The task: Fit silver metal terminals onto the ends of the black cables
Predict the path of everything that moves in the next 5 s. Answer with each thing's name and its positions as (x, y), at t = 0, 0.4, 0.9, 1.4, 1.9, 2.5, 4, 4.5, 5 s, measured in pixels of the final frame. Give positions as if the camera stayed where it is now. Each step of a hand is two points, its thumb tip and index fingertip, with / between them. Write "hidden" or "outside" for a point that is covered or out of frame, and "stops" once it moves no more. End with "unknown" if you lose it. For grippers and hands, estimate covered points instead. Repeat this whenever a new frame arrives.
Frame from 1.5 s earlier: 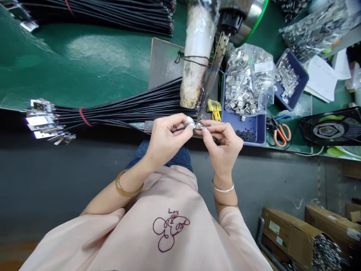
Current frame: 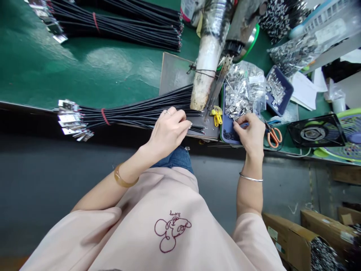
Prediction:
thin silver solder wire: (231, 117) (243, 119) (211, 118) (211, 124) (212, 126) (210, 128) (207, 124) (209, 128) (209, 128)
black cable: hidden (140, 124) (142, 123) (142, 122) (143, 122) (145, 122) (147, 120) (146, 122) (143, 122)
silver metal terminal: hidden (247, 124) (204, 130) (206, 130) (207, 128) (204, 128) stops
left hand: (189, 123)/(189, 128) (200, 135)/(204, 138) (200, 133)/(199, 138) (200, 132)/(199, 136) (201, 131)/(200, 135) (201, 124)/(200, 131) (200, 126)/(201, 129) (201, 129)/(204, 132) (202, 130)/(201, 130)
right hand: (236, 121)/(238, 124) (246, 125)/(248, 132) (207, 133)/(206, 134) (209, 135)/(207, 135) (214, 133)/(214, 133) (207, 133)/(207, 136) (208, 129)/(208, 132) (209, 133)/(209, 136) (208, 132)/(209, 135)

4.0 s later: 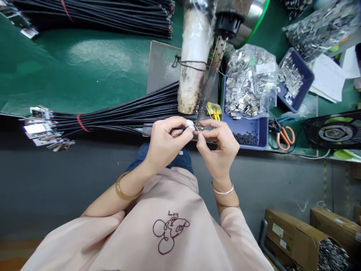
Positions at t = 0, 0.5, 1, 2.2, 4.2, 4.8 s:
black cable: (124, 129) (124, 129) (120, 130) (124, 129) (137, 135) (132, 135)
silver metal terminal: (196, 132) (199, 133) (196, 134) (197, 130) (195, 144) (195, 144)
left hand: (190, 131)/(192, 135) (193, 134)/(196, 138) (192, 136)/(192, 136) (192, 132)/(192, 136) (191, 143)/(190, 142) (192, 144)/(188, 144)

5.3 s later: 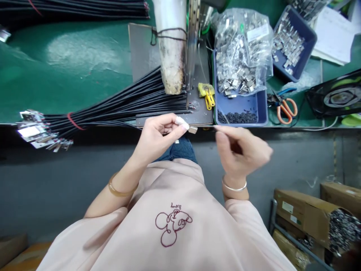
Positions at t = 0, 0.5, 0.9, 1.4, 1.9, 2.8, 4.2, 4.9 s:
thin silver solder wire: (223, 115) (207, 112) (217, 83) (222, 93) (195, 112) (197, 108) (195, 112) (206, 113)
black cable: (116, 123) (115, 123) (116, 122) (113, 124) (108, 123) stops
silver metal terminal: (193, 130) (188, 131) (193, 140) (190, 124) (192, 123) (192, 124) (190, 112) (194, 122)
left hand: (188, 128)/(186, 130) (184, 135)/(183, 139) (186, 139)/(188, 144) (187, 127)/(184, 129) (188, 128)/(182, 128) (185, 126)/(183, 136) (183, 116)/(184, 120) (183, 124)/(186, 129)
right hand: (217, 134)/(214, 128) (189, 132)/(187, 135) (232, 112)/(232, 115) (239, 103)/(240, 107) (198, 120)/(198, 118) (198, 126)/(195, 121) (196, 117)/(199, 120) (209, 122)/(211, 122)

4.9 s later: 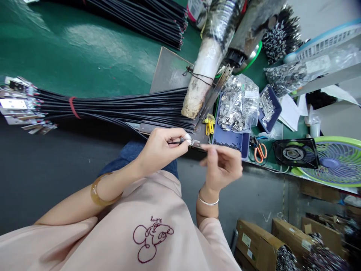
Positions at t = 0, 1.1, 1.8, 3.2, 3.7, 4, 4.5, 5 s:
thin silver solder wire: (211, 140) (233, 135) (219, 130) (199, 130) (198, 130) (198, 131) (200, 131) (206, 130)
silver metal terminal: hidden (240, 147) (226, 140) (192, 141) (192, 140) (191, 140) (191, 142) (205, 139)
left hand: (186, 142)/(187, 147) (176, 172)/(177, 180) (191, 143)/(189, 146) (193, 146)/(182, 155) (190, 146)/(183, 156) (189, 145)/(183, 155) (189, 150)/(183, 158) (192, 145)/(189, 149)
right hand: (211, 148)/(213, 148) (237, 146)/(242, 152) (225, 141)/(229, 149) (193, 145)/(191, 143) (192, 145)/(191, 143) (191, 146)/(191, 144) (191, 148)/(190, 147) (209, 147)/(209, 146)

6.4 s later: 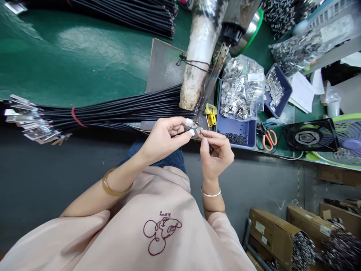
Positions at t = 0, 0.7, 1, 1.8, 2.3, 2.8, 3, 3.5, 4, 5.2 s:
thin silver solder wire: (206, 123) (199, 128) (198, 126) (204, 121) (221, 132) (199, 129) stops
left hand: (193, 134)/(193, 134) (192, 128)/(189, 133) (191, 127)/(188, 132) (192, 134)/(188, 140) (190, 135)/(187, 143) (192, 129)/(192, 135) (193, 127)/(192, 133) (191, 127)/(192, 131) (191, 126)/(192, 131) (191, 129)/(190, 134)
right hand: (202, 140)/(203, 141) (198, 134)/(196, 137) (197, 132)/(194, 135) (199, 137)/(200, 140) (242, 145)/(247, 141) (201, 134)/(201, 138) (201, 133)/(201, 136) (200, 131)/(199, 135) stops

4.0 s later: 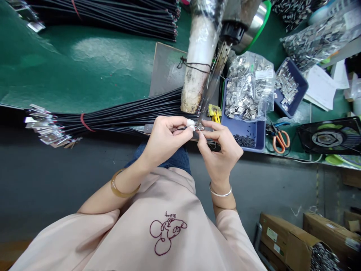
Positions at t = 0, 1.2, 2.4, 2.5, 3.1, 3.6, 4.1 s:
thin silver solder wire: (200, 130) (200, 131) (201, 131) (200, 130) (200, 134) (205, 130) (209, 131)
silver metal terminal: (198, 132) (200, 129) (198, 130) (197, 129) (197, 133) (196, 142) (195, 143)
left hand: (193, 129)/(195, 134) (193, 132)/(192, 137) (193, 133)/(193, 136) (194, 133)/(193, 134) (194, 135)/(192, 137) (185, 148)/(187, 149) (187, 146)/(186, 150)
right hand: (202, 134)/(200, 137) (202, 136)/(200, 139) (202, 135)/(200, 139) (201, 134)/(199, 138) (200, 140)/(198, 144) (201, 141)/(204, 143) (195, 145)/(196, 144)

